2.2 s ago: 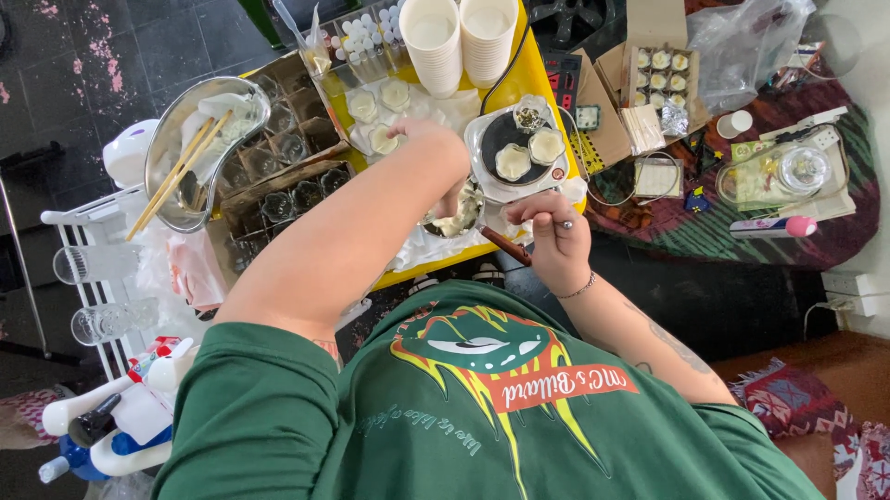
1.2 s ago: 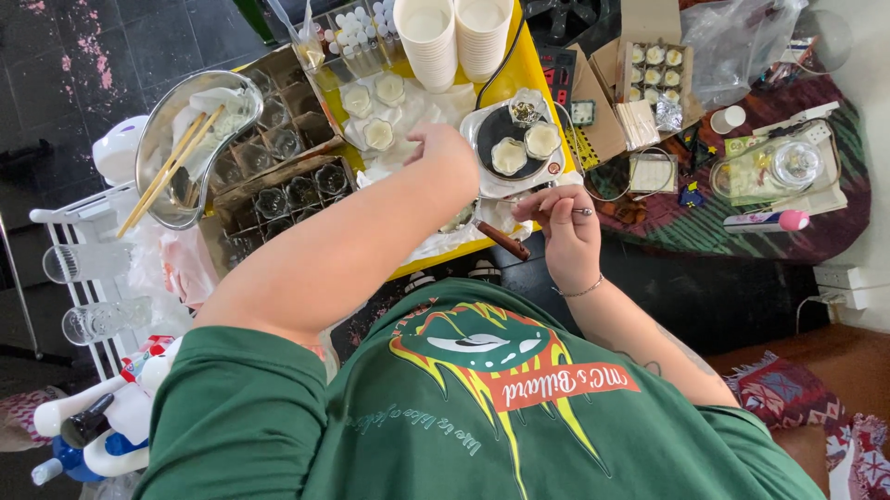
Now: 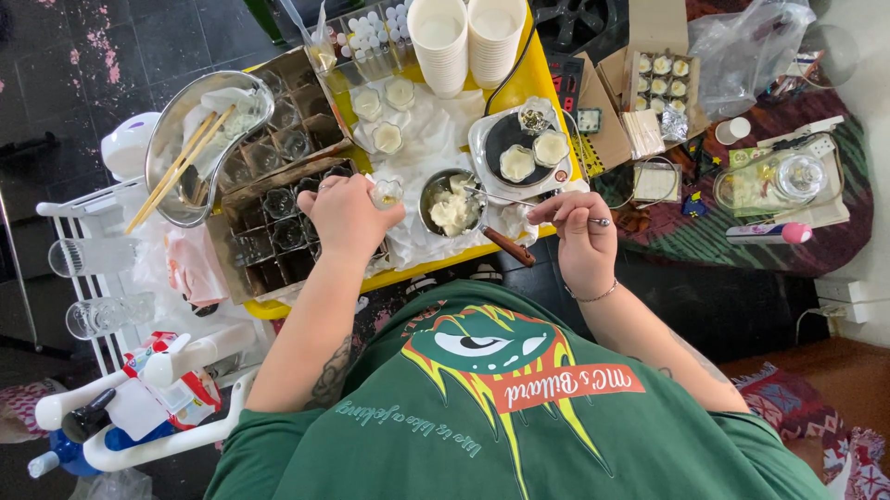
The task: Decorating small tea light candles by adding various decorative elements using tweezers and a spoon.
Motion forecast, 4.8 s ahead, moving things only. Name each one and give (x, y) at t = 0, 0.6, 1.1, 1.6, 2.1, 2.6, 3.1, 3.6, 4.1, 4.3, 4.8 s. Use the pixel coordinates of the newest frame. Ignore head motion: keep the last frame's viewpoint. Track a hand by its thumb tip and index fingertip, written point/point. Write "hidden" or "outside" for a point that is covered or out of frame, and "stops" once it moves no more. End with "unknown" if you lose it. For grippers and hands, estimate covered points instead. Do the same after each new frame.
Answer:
long thin metal spoon: (526, 204) (522, 207) (519, 208) (514, 219) (512, 226) (513, 222) (514, 226) (519, 220) stops
flower-shaped glass candle holder: (387, 192) hidden hidden (449, 124) (498, 127) (504, 133) stops
flower-shaped glass candle holder: (517, 164) (517, 164) (517, 164) (517, 164) (517, 164) (517, 164) (517, 164) (518, 168) (457, 165) (404, 186) (397, 216)
left hand: (401, 213)/(371, 195) (401, 233)/(373, 215) (408, 209)/(378, 188) (453, 157)/(441, 112) (487, 158)/(495, 118) (478, 167)/(492, 102) (492, 184)/(512, 149) (496, 192)/(505, 162) (452, 199)/(447, 158) (406, 213)/(393, 179) (406, 237)/(391, 207)
right hand: (581, 209)/(562, 214) (576, 216)/(558, 219) (574, 217)/(556, 222) (544, 233)/(532, 240) (534, 242)/(527, 252) (539, 238)/(530, 246) (541, 240)/(533, 246) (545, 238)/(535, 246) (544, 236)/(536, 244) stops

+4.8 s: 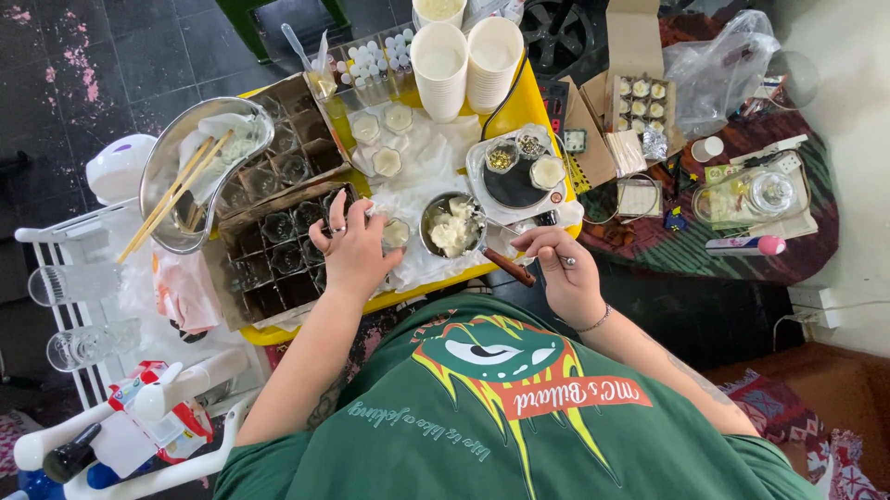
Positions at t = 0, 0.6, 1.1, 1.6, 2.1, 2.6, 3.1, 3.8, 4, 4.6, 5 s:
long thin metal spoon: (512, 233) (512, 232) (513, 231) (523, 236) (519, 240) (473, 259) (458, 258) (453, 265) (466, 253) (513, 220) (519, 217)
flower-shaped glass candle holder: (394, 233) (393, 229) (395, 233) (393, 232) (413, 244) (427, 245) (430, 239) (436, 238) (435, 230) hidden hidden
left hand: (400, 254)/(385, 224) (391, 250)/(390, 218) (407, 250)/(385, 226) (406, 247)/(383, 224) (424, 256)/(403, 228) (437, 260)/(418, 231) (440, 258)/(421, 229) (442, 256)/(422, 223) (439, 250)/(419, 221) (450, 241)/(441, 206) (456, 232)/(449, 207)
right hand: (542, 247)/(530, 254) (547, 247)/(533, 254) (548, 245)/(535, 254) (567, 236)/(549, 239) (592, 240)/(571, 238) (513, 268)/(507, 267) (479, 269)/(476, 270) (463, 300)/(463, 293) (483, 264)/(480, 263) (555, 209)/(545, 210) (565, 203)/(553, 208)

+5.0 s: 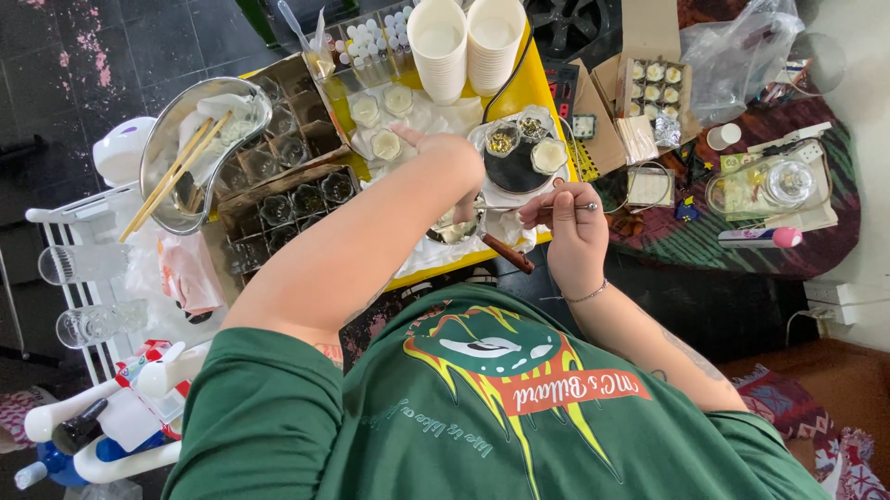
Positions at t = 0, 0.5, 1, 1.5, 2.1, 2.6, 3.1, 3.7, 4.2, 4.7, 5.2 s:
long thin metal spoon: (517, 210) (522, 208) (509, 212) (514, 226) (505, 219) (502, 218) (506, 221) (501, 240) (509, 243) stops
flower-shaped glass candle holder: hidden hidden hidden hidden hidden hidden (366, 205) (501, 176) (507, 182) hidden hidden
left hand: (453, 224)/(447, 198) (453, 211)/(442, 180) (443, 229)/(441, 202) (431, 248)/(421, 217) (424, 240)/(401, 211) (400, 222)/(377, 211) (391, 217)/(366, 202) (493, 203)/(496, 165) (495, 205)/(504, 173) (531, 200)/(543, 161) (529, 176)/(535, 163)
right hand: (564, 196)/(552, 200) (574, 193)/(559, 199) (555, 197)/(539, 205) (551, 225)/(541, 224) (532, 229)/(522, 229) (529, 230)/(523, 231) (534, 231)/(526, 233) (524, 250)/(515, 255) (533, 253)/(523, 259) stops

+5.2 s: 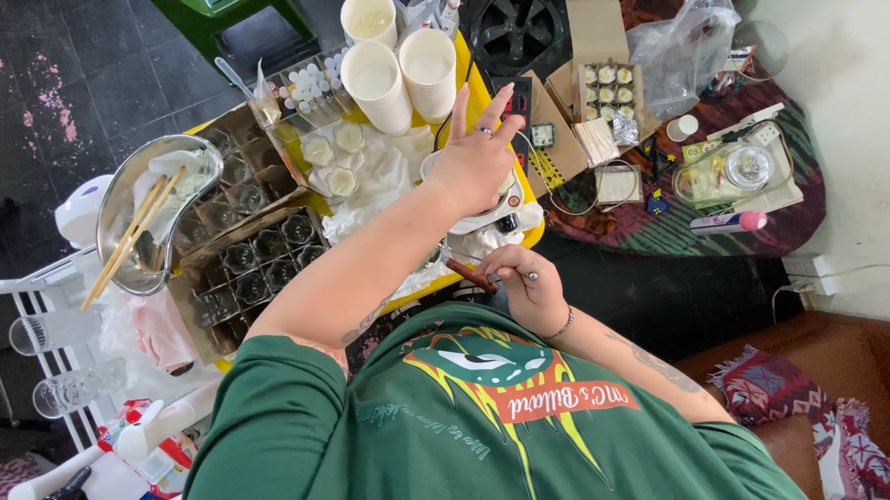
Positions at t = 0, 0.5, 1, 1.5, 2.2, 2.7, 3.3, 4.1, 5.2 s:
long thin metal spoon: (476, 257) (474, 256) (461, 247) (458, 246) (459, 247) (401, 269) (383, 267) (378, 280) (441, 263)
flower-shaped glass candle holder: (505, 181) (512, 171) (348, 237) (369, 268) (364, 269) (362, 271) (364, 267) (362, 265) (395, 245)
left hand: (488, 187)/(493, 173) (508, 201)/(502, 163) (362, 261)/(348, 219) (383, 276)/(351, 261) (358, 287)/(371, 255) (366, 286)/(357, 258) (378, 284)/(357, 259) (381, 278)/(357, 259) (405, 271)/(380, 245)
right hand: (497, 264)/(489, 271) (499, 260)/(493, 267) (489, 250)/(480, 254) (486, 249)/(479, 253) (492, 247)/(484, 249) (429, 261)/(424, 266) (397, 256)/(392, 263) (393, 289)/(386, 290) (465, 264)/(459, 269)

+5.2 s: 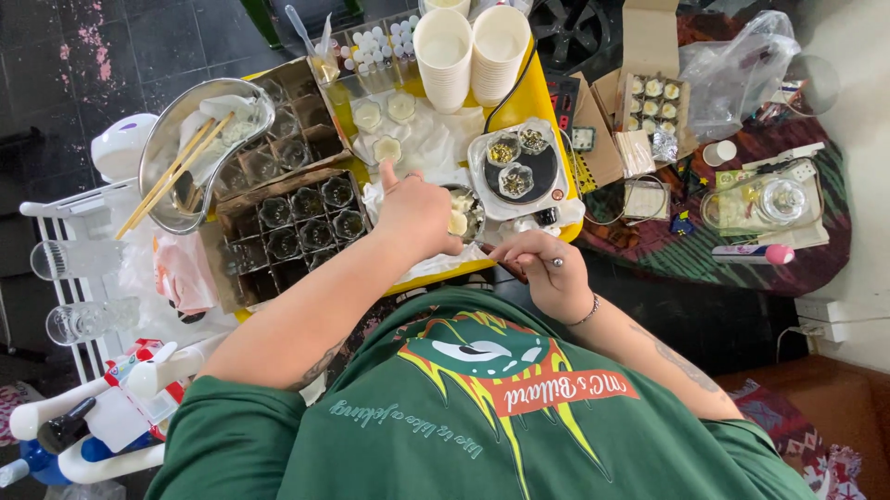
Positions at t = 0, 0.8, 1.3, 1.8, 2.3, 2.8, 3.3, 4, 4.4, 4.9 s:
long thin metal spoon: (496, 247) (515, 220) (514, 222) (522, 225) (514, 213) (518, 219) (494, 228) (503, 234) stops
flower-shaped glass candle holder: (453, 222) hidden hidden hidden hidden hidden hidden hidden hidden (374, 185)
left hand: (454, 250)/(432, 221) (459, 234)/(445, 195) (458, 231)/(448, 198) (458, 225)/(445, 191) (454, 229)/(454, 195) (443, 233)/(443, 197) (416, 238)/(433, 201) (392, 215)/(355, 204) (388, 232)/(363, 214) (384, 204)/(356, 178)
right hand: (521, 252)/(513, 256) (559, 213)/(548, 218) (554, 214)/(542, 217) (564, 223)/(551, 225) (567, 197)/(551, 201) (564, 211)/(550, 216) (522, 232)/(510, 237) (533, 232)/(522, 237) (533, 233)/(522, 236) (526, 242)/(517, 249)

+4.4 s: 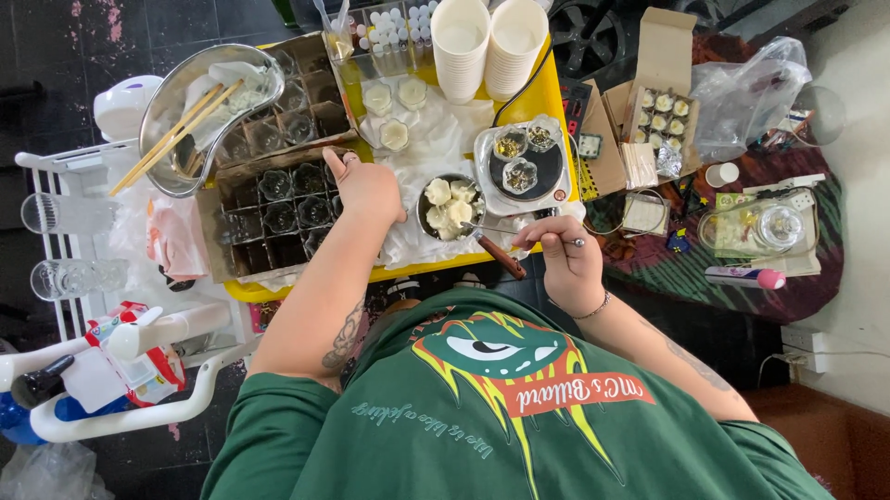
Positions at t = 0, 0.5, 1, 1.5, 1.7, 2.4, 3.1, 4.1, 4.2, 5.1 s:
long thin metal spoon: (513, 233) (512, 238) (511, 248) (527, 254) (529, 253) (531, 245) (492, 236) (534, 228) (534, 231) (549, 240)
flower-shaped glass candle holder: hidden (391, 171) (571, 178) (557, 177) (554, 180) (558, 168) stops
left hand: (396, 221)/(373, 201) (399, 192)/(374, 163) (559, 203)/(579, 158) (542, 195)/(558, 166) (540, 196)/(555, 167) (504, 156)/(512, 120) (391, 234)/(390, 220) (392, 240)/(397, 229) stops
right hand: (546, 234)/(534, 237) (538, 242)/(528, 249) (528, 271)/(522, 273) (547, 273)/(539, 279) (551, 273)/(541, 279) (562, 266)/(546, 268) (508, 256)/(501, 251) (588, 240)/(580, 237) (587, 242)/(580, 239) (599, 246)/(596, 243)

